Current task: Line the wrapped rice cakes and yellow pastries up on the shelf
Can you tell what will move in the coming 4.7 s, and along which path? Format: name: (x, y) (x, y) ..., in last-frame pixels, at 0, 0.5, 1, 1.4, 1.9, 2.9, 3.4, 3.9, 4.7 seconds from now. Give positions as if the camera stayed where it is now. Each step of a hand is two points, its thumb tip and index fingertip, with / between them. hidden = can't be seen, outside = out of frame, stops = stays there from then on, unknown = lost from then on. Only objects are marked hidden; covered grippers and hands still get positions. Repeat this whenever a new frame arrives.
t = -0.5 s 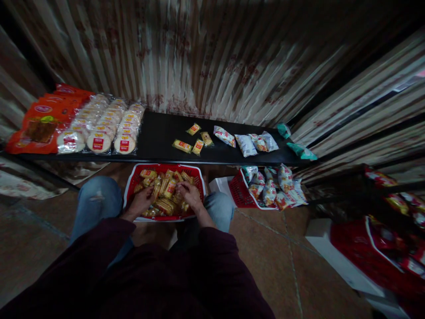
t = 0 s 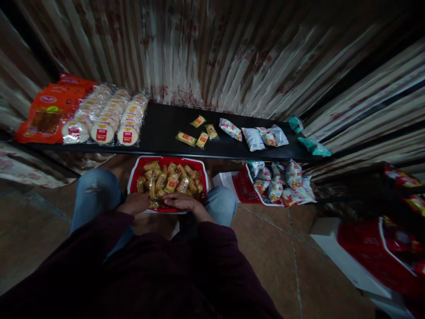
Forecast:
yellow wrapped pastry: (186, 138) (186, 138) (186, 138) (186, 138) (186, 138) (174, 143) (190, 136) (195, 137) (195, 137)
left hand: (150, 199)/(148, 197) (157, 194)/(156, 191) (159, 189)/(159, 183) (161, 186)/(163, 185) (167, 175)/(170, 176) (168, 167)/(169, 172) (165, 166)/(168, 168) (159, 176)/(162, 168) (165, 162)/(168, 158)
right hand: (164, 203)/(162, 201) (174, 188)/(171, 185) (186, 188)/(188, 192) (177, 188)/(178, 191) (178, 186)/(179, 178) (173, 147)/(174, 138) (189, 143)/(188, 134) (168, 181)/(169, 176) (176, 169)/(176, 165)

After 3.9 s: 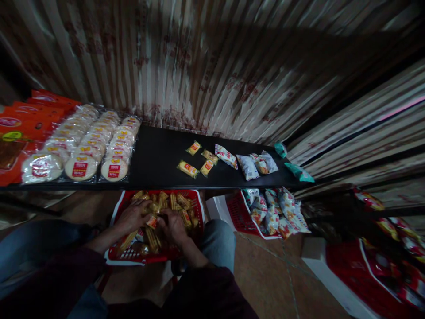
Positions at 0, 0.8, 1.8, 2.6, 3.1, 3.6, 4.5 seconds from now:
yellow wrapped pastry: hidden (160, 208) (161, 205) (167, 159) (168, 158) (176, 156) (171, 154)
left hand: (149, 217)/(152, 205) (158, 204)/(160, 195) (160, 193)/(162, 190) (165, 148)/(166, 152) (169, 146)/(169, 154) (170, 163)/(171, 156) (173, 162)/(170, 153)
right hand: (159, 222)/(160, 213) (170, 210)/(169, 203) (163, 217)/(159, 207) (171, 157)/(169, 154) (171, 159)/(171, 153) (177, 158)/(178, 152) (178, 156)/(177, 149)

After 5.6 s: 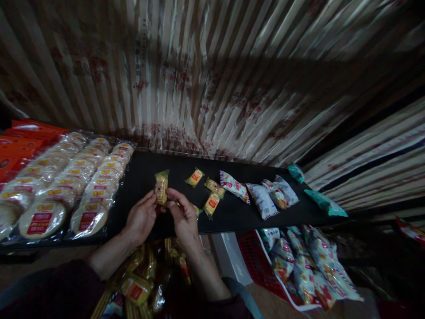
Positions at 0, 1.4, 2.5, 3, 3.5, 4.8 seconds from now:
yellow wrapped pastry: (161, 188) (162, 185) (172, 189) (168, 188) (166, 189) (149, 171)
left hand: (159, 195)/(162, 189) (158, 195)/(157, 183) (160, 206)/(168, 194) (159, 205)/(167, 193) (158, 203)/(165, 190) (148, 179)/(150, 171)
right hand: (170, 200)/(167, 191) (163, 204)/(165, 188) (166, 200)/(166, 189) (165, 200)/(167, 186) (165, 198)/(170, 186) (149, 180)/(153, 175)

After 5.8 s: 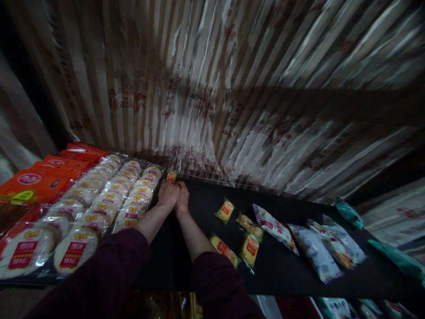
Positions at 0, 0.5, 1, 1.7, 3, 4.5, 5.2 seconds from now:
yellow wrapped pastry: hidden hidden hidden hidden (226, 262) (208, 269) (216, 266)
left hand: (174, 185)/(175, 183) (176, 185)/(179, 181) (173, 183)/(175, 181) (171, 182)/(173, 180) (202, 252)/(204, 238) (197, 273)/(195, 252) (207, 284)/(204, 261)
right hand: (175, 188)/(173, 186) (173, 184)/(171, 183) (172, 184)/(170, 182) (173, 183)/(169, 180) (232, 246)/(225, 234) (227, 272)/(227, 253) (221, 271)/(226, 243)

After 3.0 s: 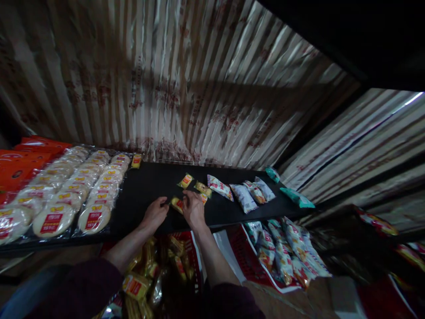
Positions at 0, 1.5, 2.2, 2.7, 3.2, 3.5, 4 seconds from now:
yellow wrapped pastry: (179, 206) (166, 211) (169, 206) (172, 207) (172, 205) (169, 204) (167, 204)
left hand: (165, 205)/(168, 198) (161, 217)/(160, 206) (166, 220)/(164, 208) (170, 224)/(168, 211) (168, 218)/(169, 213) (165, 214)/(167, 209) (166, 215)/(164, 207)
right hand: (186, 198)/(182, 192) (181, 213)/(182, 203) (175, 210)/(181, 197) (177, 210)/(184, 197) (177, 209)/(177, 201) (171, 212)/(174, 198) (170, 215)/(173, 199)

